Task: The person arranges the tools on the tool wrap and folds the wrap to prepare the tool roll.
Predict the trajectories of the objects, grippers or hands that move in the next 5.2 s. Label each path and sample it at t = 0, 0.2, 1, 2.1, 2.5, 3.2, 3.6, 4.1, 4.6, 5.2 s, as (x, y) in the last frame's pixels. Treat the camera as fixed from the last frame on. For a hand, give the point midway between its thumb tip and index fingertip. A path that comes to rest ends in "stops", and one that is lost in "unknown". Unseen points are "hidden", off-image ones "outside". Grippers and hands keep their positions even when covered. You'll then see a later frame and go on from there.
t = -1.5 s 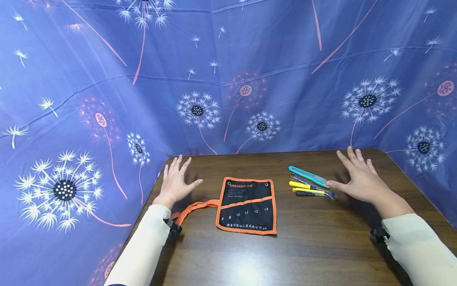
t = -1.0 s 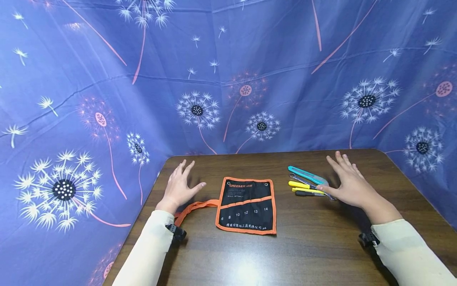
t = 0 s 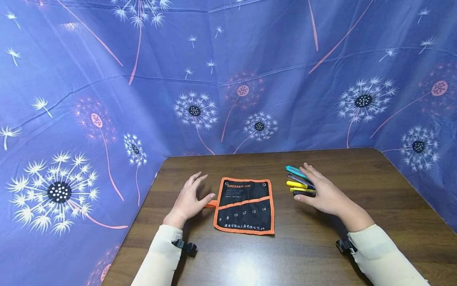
left hand: (214, 185) (217, 188) (231, 202) (240, 216) (236, 213) (232, 208) (232, 204) (231, 203) (239, 217) (237, 217)
right hand: (304, 183) (299, 185) (280, 196) (276, 217) (275, 219) (275, 228) (273, 234) (273, 226) (277, 208) (278, 214)

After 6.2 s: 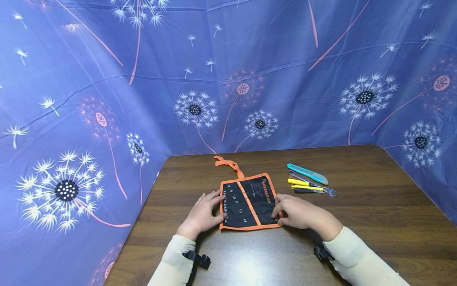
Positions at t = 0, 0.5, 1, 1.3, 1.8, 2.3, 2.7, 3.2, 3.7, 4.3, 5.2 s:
left hand: (230, 207) (231, 206) (239, 213) (240, 215) (241, 216) (245, 217) (250, 218) (257, 221) (262, 223) stops
right hand: (280, 224) (279, 219) (280, 214) (281, 215) (280, 217) (281, 217) (281, 210) (293, 195) (304, 184) (316, 172) (319, 173)

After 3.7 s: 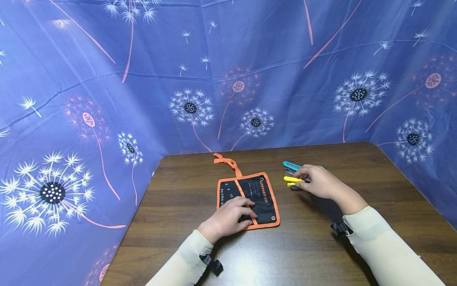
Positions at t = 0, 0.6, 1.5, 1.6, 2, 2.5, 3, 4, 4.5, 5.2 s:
teal utility knife: (294, 167) (294, 167) (303, 171) (303, 171) (303, 170) (303, 170) (303, 170) (304, 170) (303, 170) (299, 170)
right hand: (301, 182) (312, 170) (314, 170) (315, 171) (313, 170) (313, 173) (314, 173) (316, 174) (316, 174) (312, 174)

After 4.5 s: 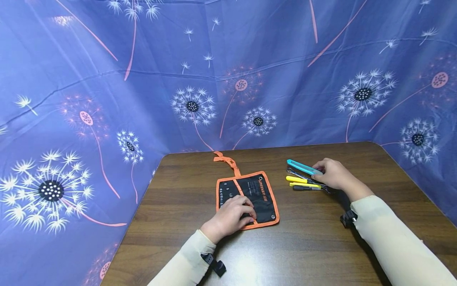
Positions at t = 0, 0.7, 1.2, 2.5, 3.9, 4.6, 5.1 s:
teal utility knife: (306, 169) (302, 170) (298, 171) (282, 187) (277, 209) (274, 213) (273, 213)
right hand: (319, 173) (314, 174) (311, 175) (293, 190) (291, 212) (288, 215) (284, 216)

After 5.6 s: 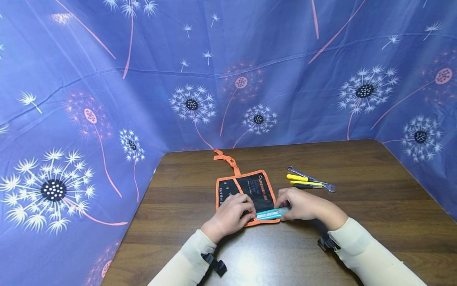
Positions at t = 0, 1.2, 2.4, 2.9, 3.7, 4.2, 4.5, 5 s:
teal utility knife: (271, 214) (271, 214) (267, 215) (265, 215) stops
right hand: (282, 217) (291, 216) (284, 218) (279, 218) (276, 219) (274, 220) (272, 221) (270, 221)

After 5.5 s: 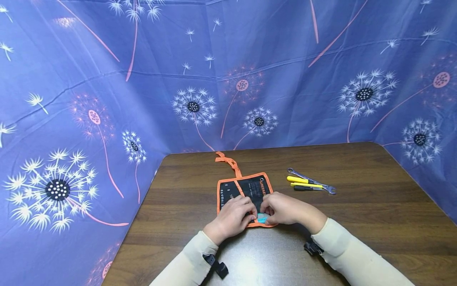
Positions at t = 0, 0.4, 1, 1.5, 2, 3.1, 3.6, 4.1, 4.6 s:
right hand: (269, 222) (268, 222) (269, 221) (269, 221) (270, 219) (287, 189) (300, 180) (311, 175) (319, 175)

